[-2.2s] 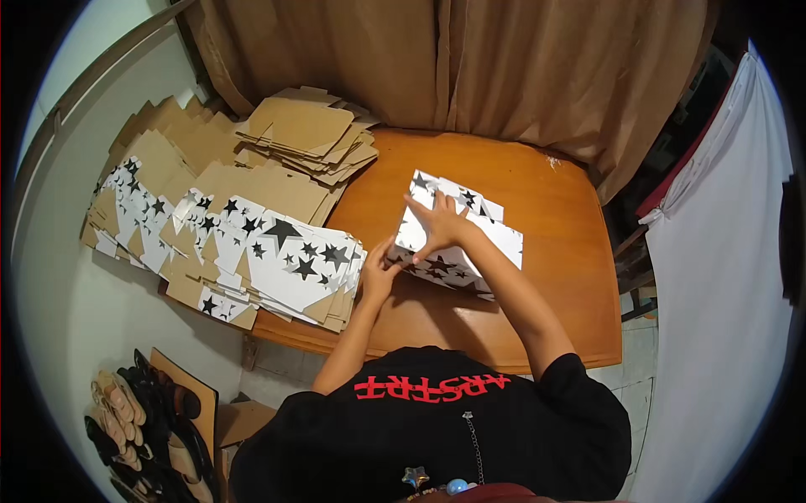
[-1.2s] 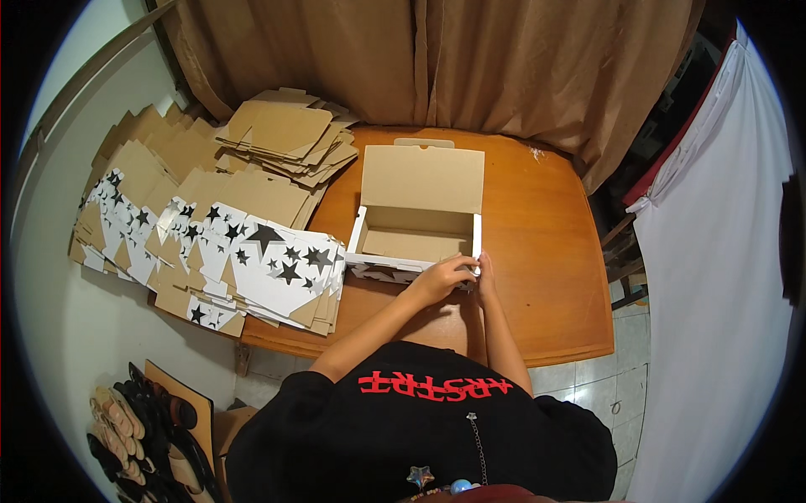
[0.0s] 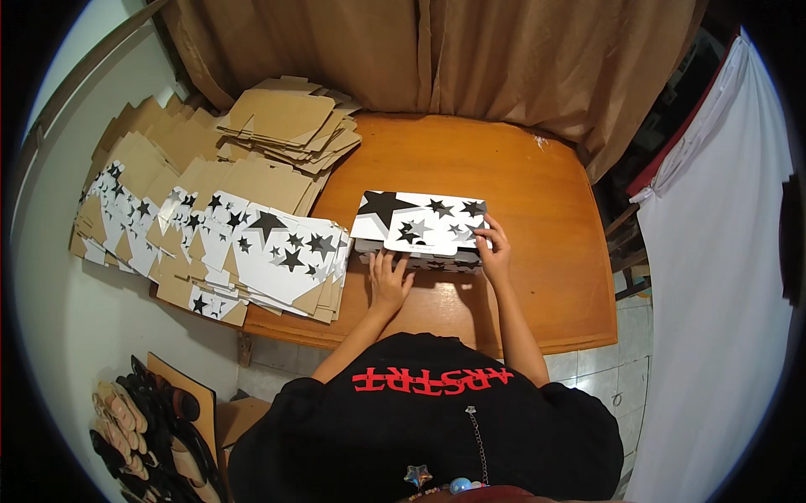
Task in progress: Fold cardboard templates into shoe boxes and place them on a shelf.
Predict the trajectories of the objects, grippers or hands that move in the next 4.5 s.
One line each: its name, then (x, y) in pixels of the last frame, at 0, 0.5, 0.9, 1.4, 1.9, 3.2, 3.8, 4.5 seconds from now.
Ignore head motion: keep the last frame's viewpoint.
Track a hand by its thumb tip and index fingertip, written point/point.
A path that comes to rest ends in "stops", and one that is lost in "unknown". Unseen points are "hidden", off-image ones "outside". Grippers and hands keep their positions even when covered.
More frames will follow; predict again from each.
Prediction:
white shoe box with black stars: (419, 226) (422, 229) (421, 226) (422, 224) (423, 223) (425, 225) (427, 227) (418, 250)
left hand: (410, 275)/(403, 256) (406, 277)/(405, 262) (397, 280)/(410, 264) (402, 277)/(408, 261) (399, 249)/(398, 240) (416, 257)/(410, 248) (410, 254)/(405, 247) (417, 299)/(387, 283)
right hand: (479, 239)/(477, 234) (472, 242)/(476, 235) (444, 258)/(460, 237) (451, 254)/(455, 239) (429, 265)/(449, 237) (428, 253)/(453, 239) (437, 275)/(459, 254) (459, 286)/(477, 264)

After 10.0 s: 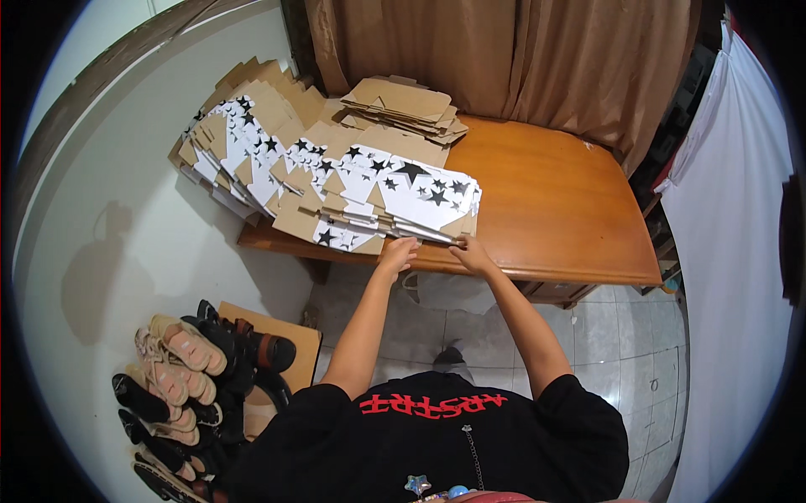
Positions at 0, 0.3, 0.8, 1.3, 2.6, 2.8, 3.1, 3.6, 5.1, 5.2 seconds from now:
white shoe box template with black stars: (411, 190) (410, 192) (410, 188) (447, 155) (549, 181) (552, 181) (549, 176) (542, 183) stops
left hand: (415, 239)/(418, 239) (444, 253)/(442, 226) (426, 246)/(434, 217) (429, 189)/(451, 173) (489, 189)/(466, 166) (494, 182)/(487, 178) (494, 180)/(489, 187) (476, 184)/(473, 190) (494, 195)/(492, 205) (494, 200)/(491, 211)
right hand: (447, 250)/(456, 240) (459, 226)/(466, 223) (446, 228)/(454, 229) (503, 179)/(500, 174) (576, 195)/(578, 199) (582, 180)/(584, 180) (585, 193)/(605, 175) (587, 204)/(593, 194) (576, 207)/(584, 202) (576, 208)/(582, 203)

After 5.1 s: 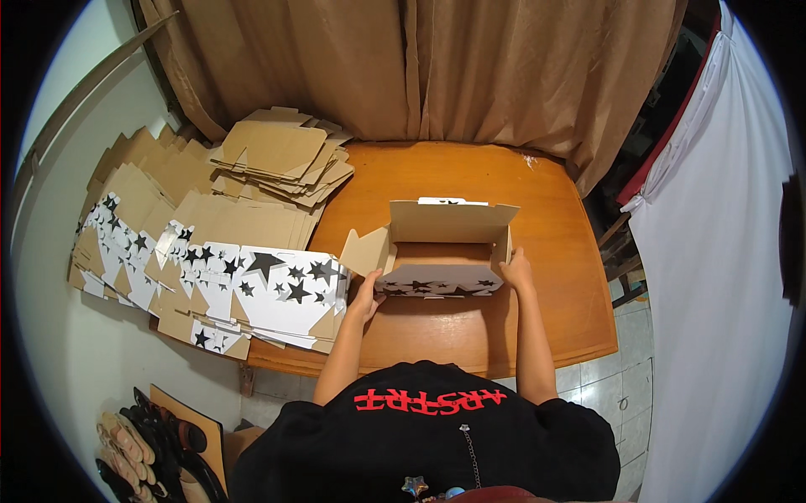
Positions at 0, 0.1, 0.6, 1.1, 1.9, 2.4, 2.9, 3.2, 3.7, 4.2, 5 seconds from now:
left hand: (376, 269)/(383, 272) (379, 273)/(382, 279) (379, 269)/(369, 246) (405, 284)/(371, 249) (414, 299)/(374, 250) (415, 298)/(370, 250) (442, 288)/(430, 250) (439, 288)/(429, 254) (436, 286)/(431, 258) (432, 281)/(425, 258) (425, 284)/(412, 253)
right hand: (501, 264)/(515, 253) (500, 265)/(511, 254) (499, 264)/(508, 245) (492, 256)/(497, 255) (500, 263)/(521, 242) (495, 244)/(489, 247) (522, 259)/(528, 254) (530, 260)/(520, 258) (472, 263)/(500, 238) (464, 266)/(494, 242) (461, 260)/(495, 243)

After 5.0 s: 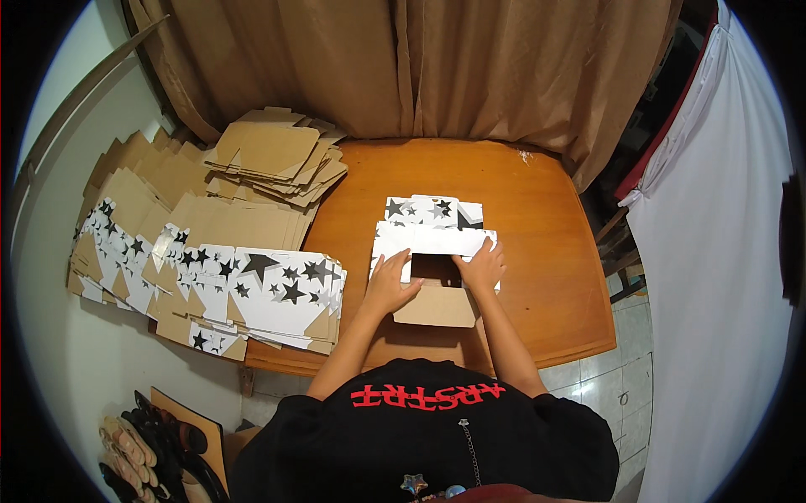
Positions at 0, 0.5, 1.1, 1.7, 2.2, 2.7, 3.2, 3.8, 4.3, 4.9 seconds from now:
white shoe box template with black stars: (435, 259) (436, 258) (437, 254) (437, 252) (434, 255) (434, 256) (413, 223) (401, 235) (421, 248) (417, 244)
left hand: (420, 283)/(406, 251) (407, 316)/(406, 271) (412, 255)/(396, 245) (407, 260)/(379, 240) (406, 276)/(374, 241) (392, 302)/(374, 281) (370, 257)/(352, 234) (433, 277)/(448, 264) (385, 273)/(381, 256) (369, 271)/(364, 258)
right hand: (457, 258)/(491, 240) (458, 259)/(493, 241) (477, 244)/(488, 239) (459, 259)/(480, 235) (454, 259)/(453, 230) (398, 295)/(388, 237) (387, 265)/(381, 193) (481, 262)/(477, 241) (473, 265)/(479, 258) (501, 189)/(487, 192)

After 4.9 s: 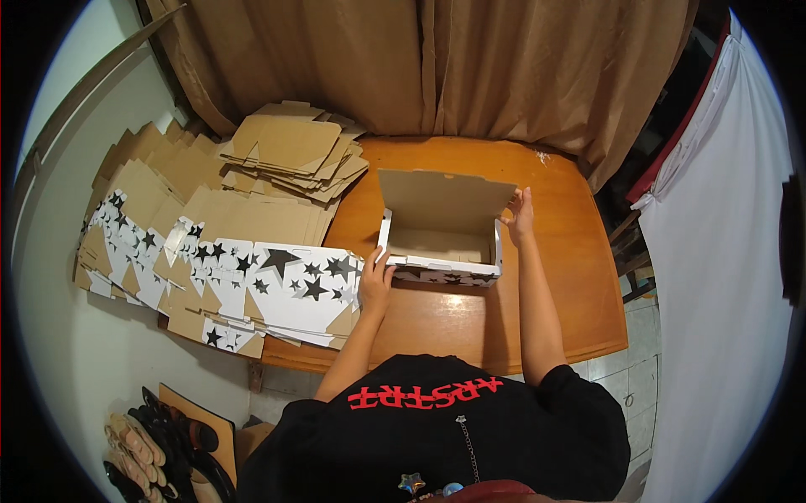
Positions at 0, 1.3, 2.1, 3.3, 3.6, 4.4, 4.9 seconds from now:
white shoe box template with black stars: (441, 241) (438, 242) (437, 240) (439, 239) (438, 238) (440, 246) (437, 272)
left hand: (391, 268)/(387, 255) (423, 292)/(433, 274) (415, 273)/(412, 252) (436, 267)/(431, 253) (435, 266)/(430, 255) (422, 266)/(420, 257) (435, 300)/(404, 286)
right hand: (524, 189)/(508, 191) (458, 262)/(471, 243) (460, 268)/(466, 251) (444, 267)/(457, 250) (444, 265)/(457, 249) (447, 296)/(465, 279) (470, 302)/(488, 283)

